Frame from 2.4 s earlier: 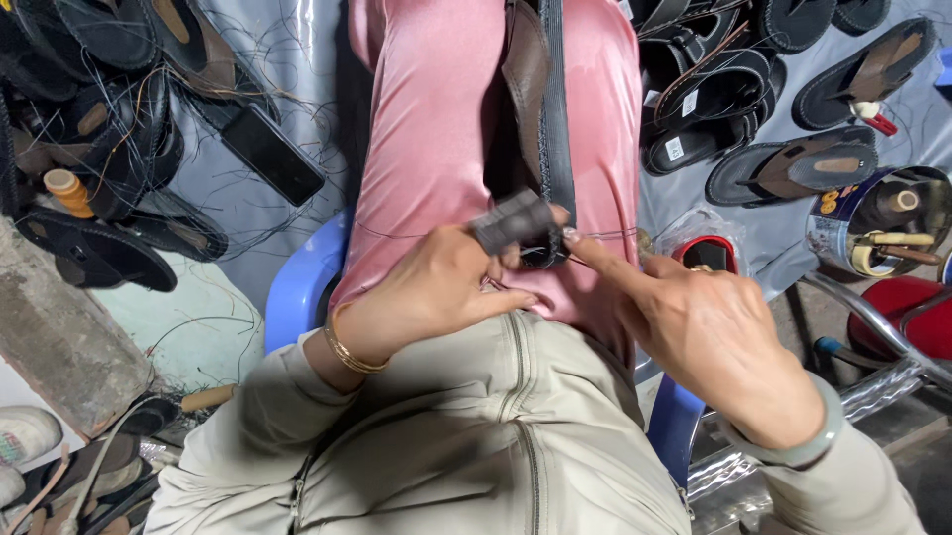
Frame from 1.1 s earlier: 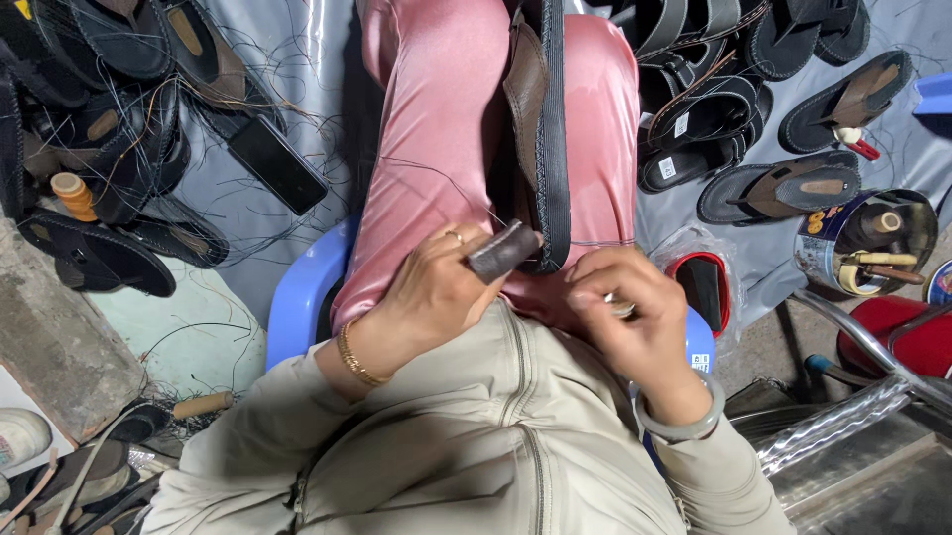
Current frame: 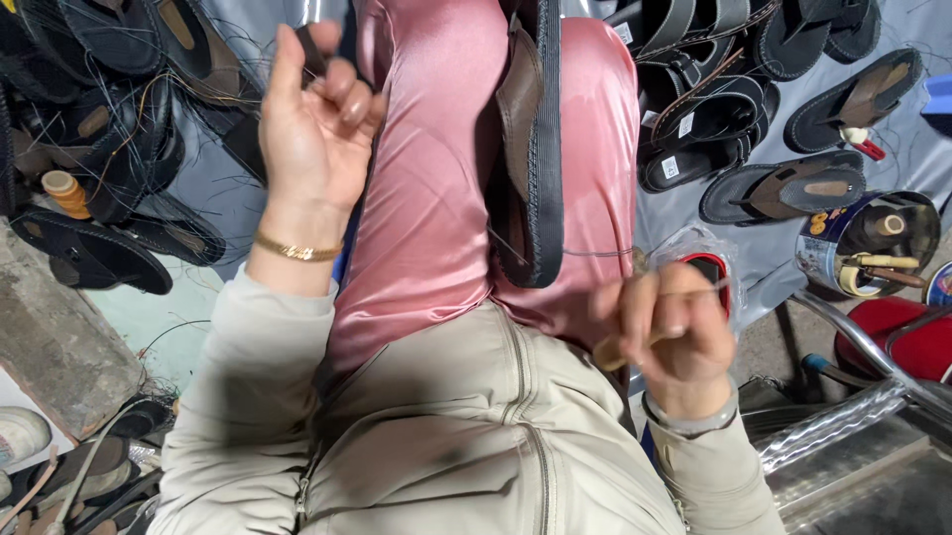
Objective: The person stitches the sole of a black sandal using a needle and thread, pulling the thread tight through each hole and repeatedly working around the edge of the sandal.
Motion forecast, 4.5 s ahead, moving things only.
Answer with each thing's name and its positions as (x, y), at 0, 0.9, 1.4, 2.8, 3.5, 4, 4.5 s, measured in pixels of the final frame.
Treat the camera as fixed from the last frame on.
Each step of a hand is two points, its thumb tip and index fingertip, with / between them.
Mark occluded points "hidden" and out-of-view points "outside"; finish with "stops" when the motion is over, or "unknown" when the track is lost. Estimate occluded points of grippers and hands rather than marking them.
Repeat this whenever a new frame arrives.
wooden-handled stitching needle: (617, 351) (607, 286) (636, 299) (581, 300) (651, 372) (584, 330) (880, 272)
black stitching thread: (580, 254) (476, 258) (543, 268) (524, 291) (585, 314) (512, 263) (584, 262)
left hand: (268, 33)/(320, 30) (242, 190)/(221, 156) (545, 301)/(508, 257) (512, 290)/(495, 299) (482, 250)/(496, 246) (562, 350)/(526, 359) (426, 336)/(383, 343)
right hand: (681, 293)/(674, 326) (623, 310)/(587, 263) (648, 325)/(589, 264) (580, 311)/(559, 268) (667, 376)/(638, 367) (587, 307)/(557, 302) (782, 236)/(784, 221)

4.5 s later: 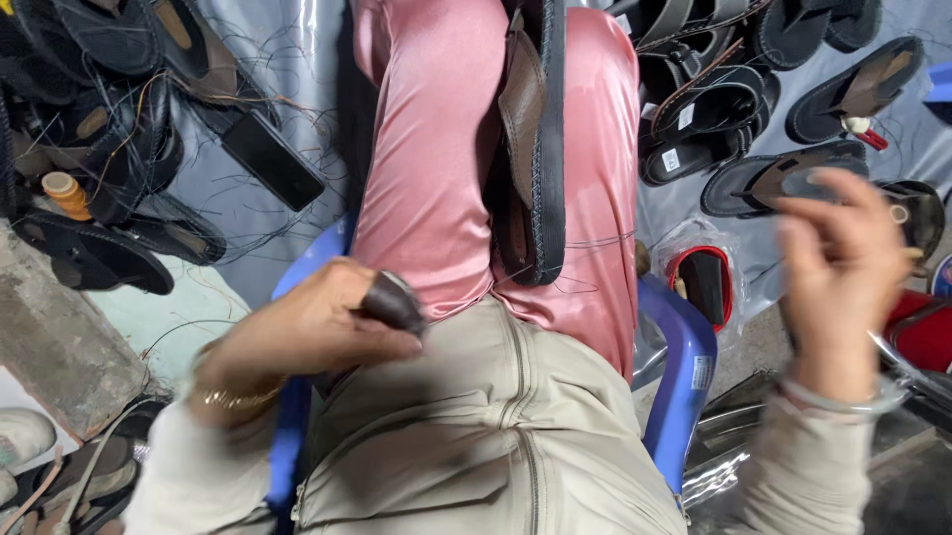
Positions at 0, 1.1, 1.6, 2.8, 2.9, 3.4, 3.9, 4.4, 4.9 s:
wooden-handled stitching needle: (878, 253) (649, 265) (599, 270) (576, 271) (578, 272) (592, 275) (696, 307) (656, 306) (619, 333)
black stitching thread: (580, 250) (494, 248) (511, 256) (524, 272) (524, 272) (530, 271) (590, 277) (506, 251) (489, 246)
left hand: (423, 327)/(380, 335) (360, 213)/(361, 197) (517, 287)/(474, 245) (507, 303)/(494, 284) (514, 339)/(516, 302) (522, 291)/(501, 302) (539, 282)/(513, 266) (433, 201)/(399, 180) (552, 338)/(562, 296)
right hand: (779, 219)/(781, 204) (640, 272)/(622, 231) (616, 286)/(578, 249) (585, 287)/(596, 281) (585, 284)/(597, 275) (570, 288)/(579, 255) (705, 344)/(660, 261) (632, 310)/(630, 312) (608, 337)/(584, 288)

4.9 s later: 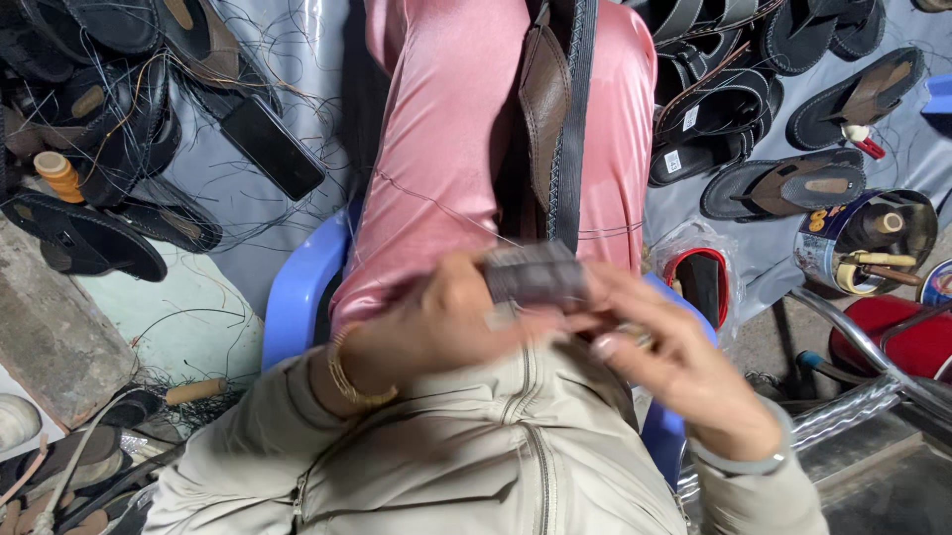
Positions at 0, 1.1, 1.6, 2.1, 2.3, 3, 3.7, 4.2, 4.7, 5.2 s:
black sandal with brown strap: (555, 126) (555, 126) (555, 126) (555, 132) (558, 129) (551, 131) (554, 131) (551, 116) (574, 129) (530, 117)
wooden-handled stitching needle: (625, 330) (645, 295) (606, 266) (609, 269) (636, 278) (594, 271) (671, 277) (631, 273) (859, 365) (660, 382)
black stitching thread: (498, 238) (514, 233) (495, 245) (532, 256) (542, 257) (580, 232) (599, 259) (594, 274) (624, 270) (601, 282)
left hand: (559, 332)/(571, 290) (299, 2)/(332, 31) (184, 131)/(182, 119) (543, 295)/(499, 253) (548, 290)/(514, 245) (531, 334)/(522, 307) (549, 264)/(508, 251) (562, 279)/(529, 235) (580, 321)/(532, 289) (550, 278)/(522, 254)
right hand: (614, 334)/(591, 284) (679, 243)/(676, 280) (630, 292)/(601, 242) (625, 294)/(583, 248) (629, 294)/(584, 246) (593, 285)/(603, 273) (684, 297)/(630, 236) (656, 271)/(650, 222) (717, 297)/(742, 249) (687, 297)/(670, 338)

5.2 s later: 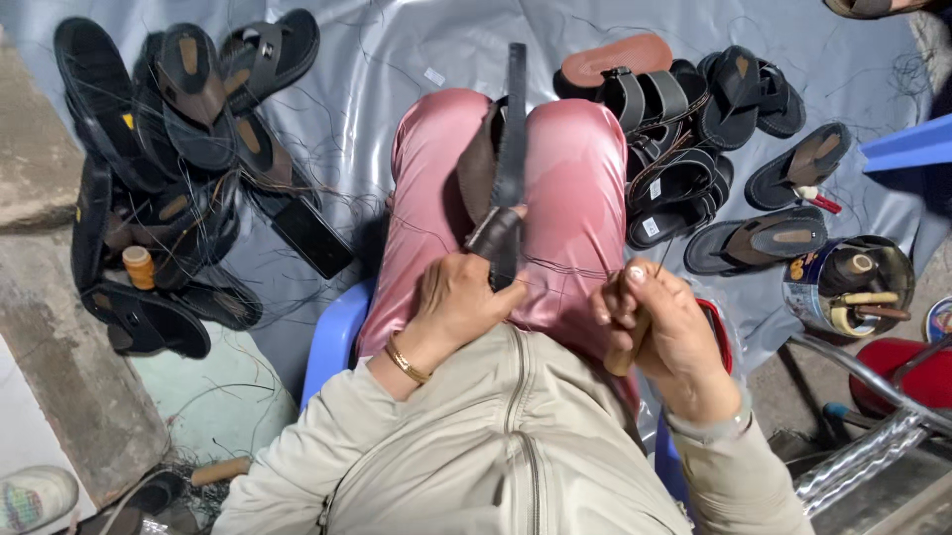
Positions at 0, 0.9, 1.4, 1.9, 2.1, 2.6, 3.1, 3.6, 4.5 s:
black sandal with brown strap: (501, 163) (494, 194) (463, 193) (463, 197) (476, 197) (467, 188) (469, 195) (469, 191) (446, 191)
wooden-handled stitching needle: (623, 342) (567, 298) (483, 294) (479, 298) (504, 301) (500, 287) (514, 295) (507, 298) (519, 297)
black stitching thread: (565, 269) (453, 281) (546, 267) (545, 264) (553, 261) (429, 271) (432, 275) (432, 276) (423, 277)
left hand: (529, 275)/(507, 262) (442, 329)/(383, 338) (440, 322)/(390, 341) (456, 331)/(415, 342) (485, 330)/(448, 342) (484, 318)/(453, 335) (491, 322)/(456, 331) (493, 326)/(457, 335) (448, 358)/(452, 329)
right hand: (629, 269)/(626, 306) (559, 314)/(548, 270) (504, 322)/(479, 283) (502, 331)/(472, 286) (519, 320)/(485, 281) (500, 308)/(473, 290) (504, 313)/(487, 262) (507, 313)/(475, 269) (508, 312)/(507, 258)

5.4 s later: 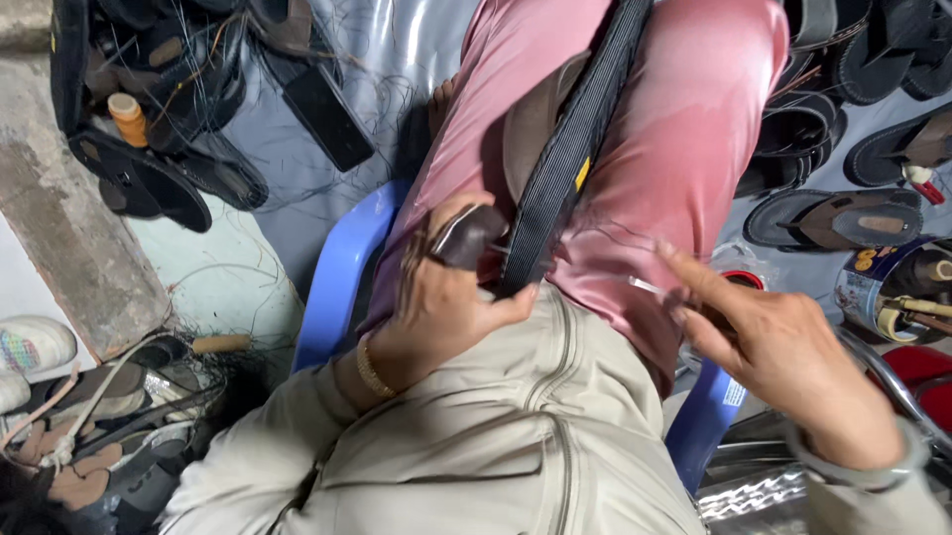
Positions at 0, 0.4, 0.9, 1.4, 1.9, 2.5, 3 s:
black sandal with brown strap: (565, 141) (588, 131) (562, 132) (559, 128) (573, 133) (560, 126) (578, 133)
wooden-handled stitching needle: (677, 300) (680, 295) (881, 340) (563, 267) (569, 268) (585, 277) (589, 277)
black stitching thread: (595, 245) (626, 237) (625, 246) (609, 233) (619, 223) (492, 252) (604, 219)
left hand: (528, 290)/(491, 220) (561, 296)/(526, 205) (516, 278)/(492, 205) (519, 277)/(516, 233) (548, 296)/(516, 234) (531, 301)/(499, 211) (543, 314)/(502, 282)
right hand: (676, 322)/(664, 250) (738, 280)/(722, 252) (890, 318)/(892, 288) (578, 299)/(555, 254) (575, 299)/(553, 261) (584, 293)/(565, 262) (593, 290)/(572, 266)

